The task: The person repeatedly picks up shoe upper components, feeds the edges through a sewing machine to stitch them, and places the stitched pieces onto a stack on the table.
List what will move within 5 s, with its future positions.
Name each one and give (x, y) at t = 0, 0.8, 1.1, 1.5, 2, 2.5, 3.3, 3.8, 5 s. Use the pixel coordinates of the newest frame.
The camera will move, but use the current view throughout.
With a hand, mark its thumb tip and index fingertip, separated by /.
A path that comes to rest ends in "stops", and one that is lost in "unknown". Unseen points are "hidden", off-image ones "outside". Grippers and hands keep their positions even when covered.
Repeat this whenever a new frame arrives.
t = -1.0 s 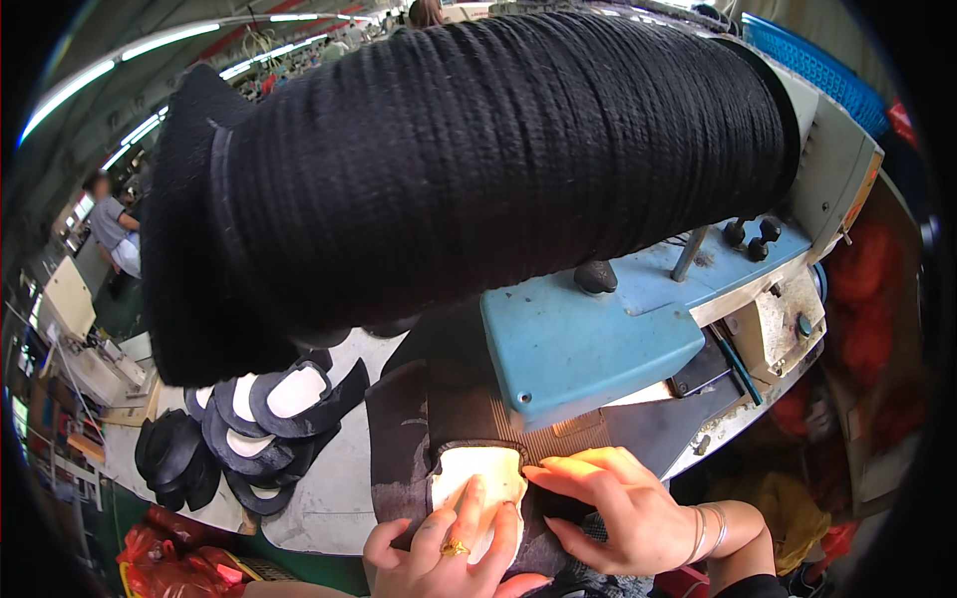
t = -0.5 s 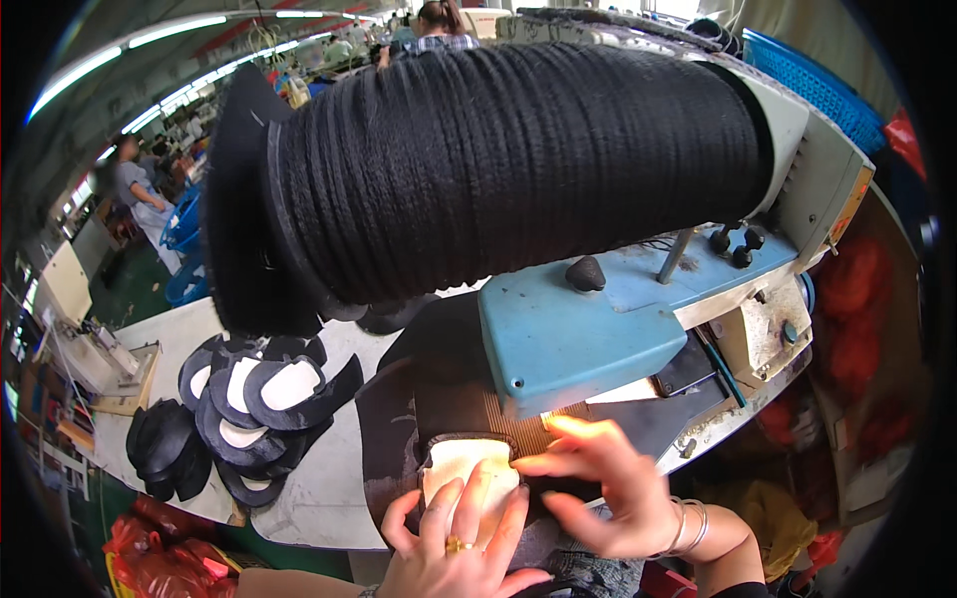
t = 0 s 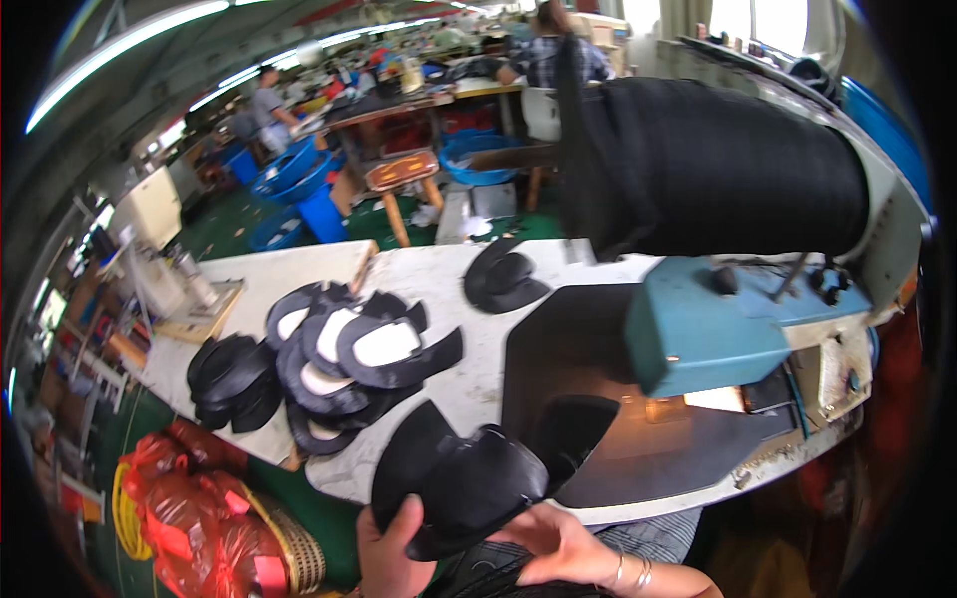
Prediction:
black shoe upper with white insert: (473, 478) (208, 358) (231, 371) stops
black shoe upper with white insert: (389, 348) (389, 348) (389, 348) (429, 379) (448, 469) (452, 509) (540, 442) (545, 396) (611, 444)
left hand: (408, 503)/(410, 474) (194, 362)/(186, 360) (246, 362)/(202, 324) (391, 416)/(415, 418) (405, 482)/(425, 443) (429, 531)/(436, 503) (497, 498)/(513, 479) (559, 467)/(569, 435) (589, 437)/(619, 412)
right hand: (514, 560)/(508, 515) (478, 474)/(488, 458) (476, 469)/(482, 459) (501, 458)/(498, 459) (471, 518)/(463, 468) (484, 544)/(472, 520) (607, 504)/(590, 464) (635, 485)/(612, 439) (663, 452)/(646, 412)

